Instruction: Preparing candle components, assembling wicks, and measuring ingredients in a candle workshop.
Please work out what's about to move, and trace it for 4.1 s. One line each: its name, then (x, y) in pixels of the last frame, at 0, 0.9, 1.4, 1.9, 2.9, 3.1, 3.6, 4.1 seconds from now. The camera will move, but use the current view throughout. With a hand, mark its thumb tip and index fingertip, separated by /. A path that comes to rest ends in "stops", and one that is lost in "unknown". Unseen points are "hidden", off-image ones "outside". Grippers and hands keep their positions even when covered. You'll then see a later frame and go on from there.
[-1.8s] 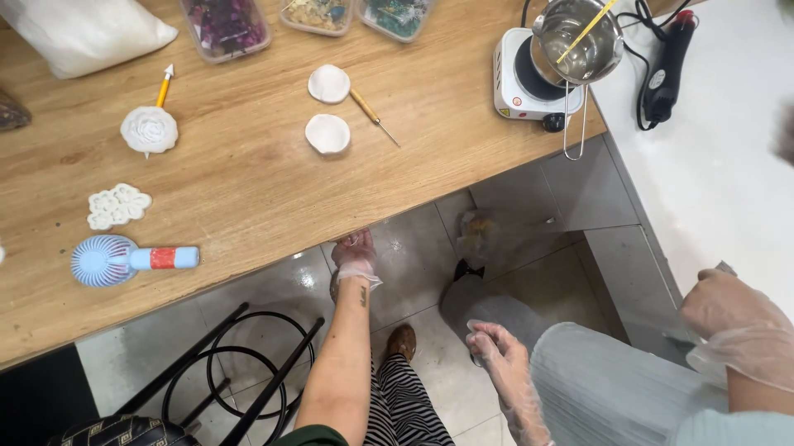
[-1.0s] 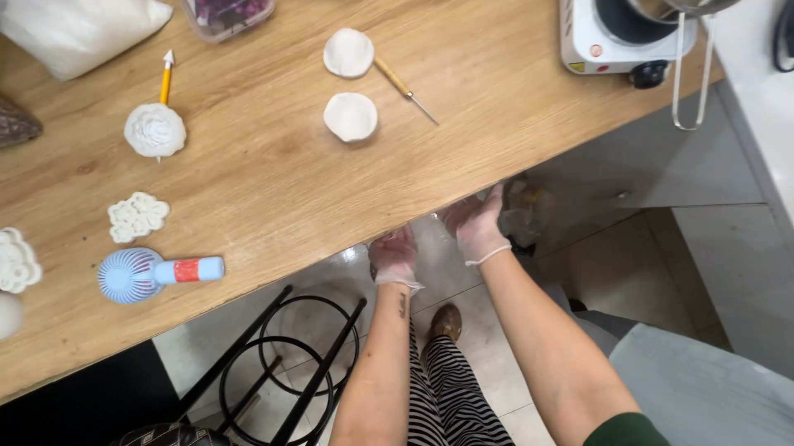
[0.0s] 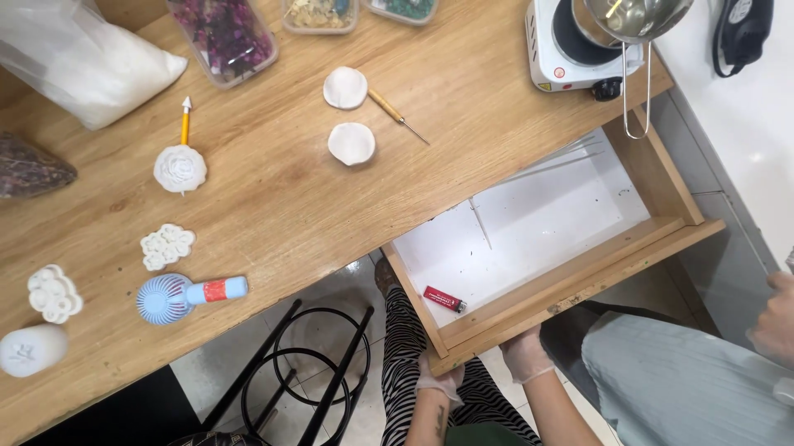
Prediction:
thin white candle wick: (480, 223) hidden hidden (401, 274) (608, 129) hidden hidden hidden
left hand: (431, 338)/(445, 335) (389, 257)/(396, 249) (383, 275)/(382, 278) (355, 246)/(383, 267) (607, 80)/outside (658, 140)/(735, 48) outside unknown
right hand: (540, 293)/(507, 289) (514, 317)/(495, 320) (530, 297)/(511, 299) (496, 216)/(469, 198) outside/(748, 221) unknown

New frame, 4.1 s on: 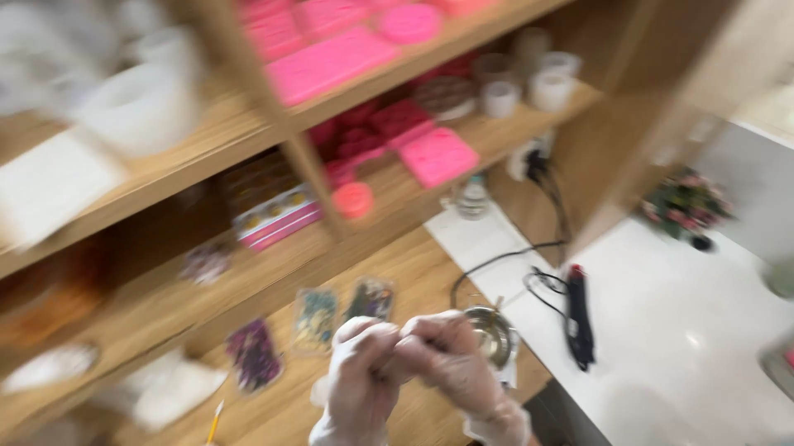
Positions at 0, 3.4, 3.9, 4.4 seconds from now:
left hand: (382, 332)/(377, 347) outside outside outside

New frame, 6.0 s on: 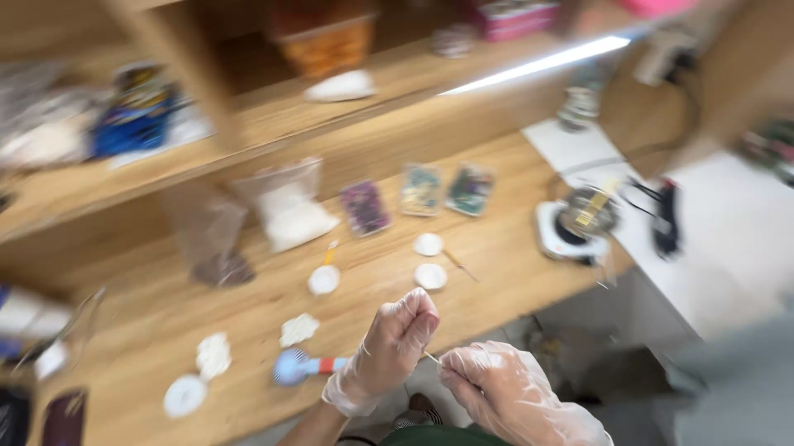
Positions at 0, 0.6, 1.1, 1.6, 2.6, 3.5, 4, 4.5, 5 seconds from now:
left hand: (438, 314)/(430, 331) outside outside outside outside outside outside outside outside
right hand: (449, 378)/(448, 373) outside outside outside outside outside outside outside outside

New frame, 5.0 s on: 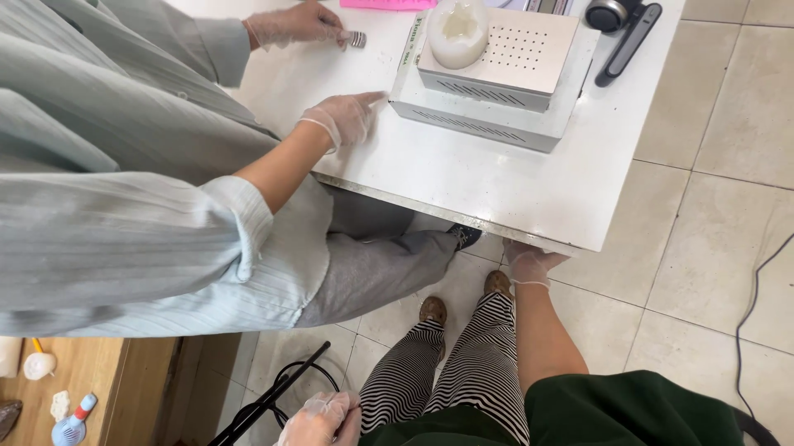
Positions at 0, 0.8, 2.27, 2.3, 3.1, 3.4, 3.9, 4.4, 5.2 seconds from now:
white desk drawer: (447, 216) (424, 189) (421, 223) (421, 223) (395, 249) (389, 249) (338, 287) hidden hidden
black-handled scissors: hidden (405, 189) (389, 222) (389, 225) (485, 286) (529, 339) outside outside outside
left hand: (351, 415)/(354, 402) (370, 362)/(367, 359) (427, 320)/(432, 319) (426, 314)/(432, 312) (423, 288)/(427, 286) (417, 267)/(420, 265) (297, 386)/(304, 386) outside outside
right hand: (582, 246)/(547, 219) (581, 268)/(550, 245) (422, 228)/(422, 194) (424, 227)/(422, 194) (551, 307)/(546, 287) (592, 354)/(588, 334) outside/(311, 440) outside outside

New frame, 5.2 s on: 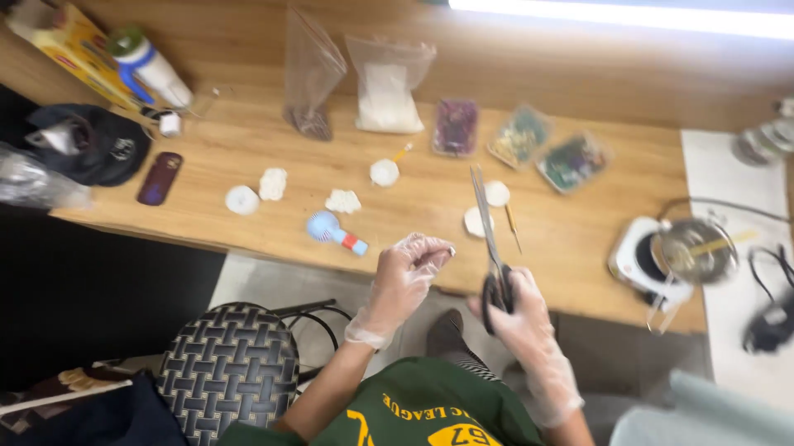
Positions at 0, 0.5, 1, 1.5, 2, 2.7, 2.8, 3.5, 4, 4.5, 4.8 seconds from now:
thin white candle wick: (447, 251) (480, 169) (471, 149) (463, 118) (469, 112) (468, 126) (468, 127) (449, 181) (441, 206) (420, 184) (458, 179)
black-handled scissors: (494, 258) (499, 218) (491, 184) (489, 164) (485, 160) (478, 167) (477, 168) (456, 239) (440, 226) stops
left hand: (443, 252)/(448, 245) (474, 169)/(474, 165) (466, 154)/(466, 145) (470, 133)/(484, 137) (477, 126)/(490, 135) (471, 126)/(482, 143) (471, 128)/(482, 145) (417, 194)/(415, 192) (437, 199)/(437, 197) (413, 184)/(412, 181) (413, 178)/(414, 177)
right hand: (473, 302)/(495, 285) (501, 270)/(504, 239) (515, 206)/(485, 222) (542, 183)/(488, 216) (522, 183)/(476, 205) (514, 189)/(473, 216) (514, 187)/(471, 215) (452, 254)/(461, 263) (440, 211)/(442, 197) (423, 192)/(421, 187) (461, 183)/(459, 183)

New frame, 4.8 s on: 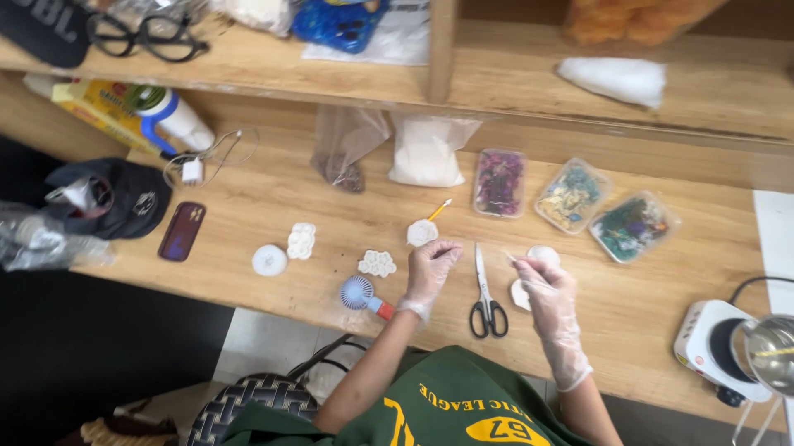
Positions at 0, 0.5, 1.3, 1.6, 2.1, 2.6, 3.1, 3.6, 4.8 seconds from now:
thin white candle wick: (512, 259) (619, 290) (739, 244) (752, 226) (700, 237) (689, 220) (711, 235) (680, 220) (659, 197)
white cone-shaped silicone mold: (614, 79) (614, 79) (618, 112) (594, 180) (602, 216) (614, 210) (603, 205) (586, 212) (581, 217)
left hand: (459, 250)/(460, 246) (507, 250)/(500, 232) (624, 147)/(629, 85) (627, 204)/(628, 162) (630, 196)/(621, 173) (624, 185)/(616, 169) (637, 192)/(620, 168) (623, 211)/(603, 175) (621, 210)/(594, 187)
right hand: (516, 265)/(512, 262) (627, 298)/(627, 290) (767, 258)/(777, 245) (779, 243)/outside (751, 255)/(764, 242) (700, 246)/(741, 241) (711, 250)/(738, 218) (687, 234)/(709, 215) (647, 253)/(683, 235)

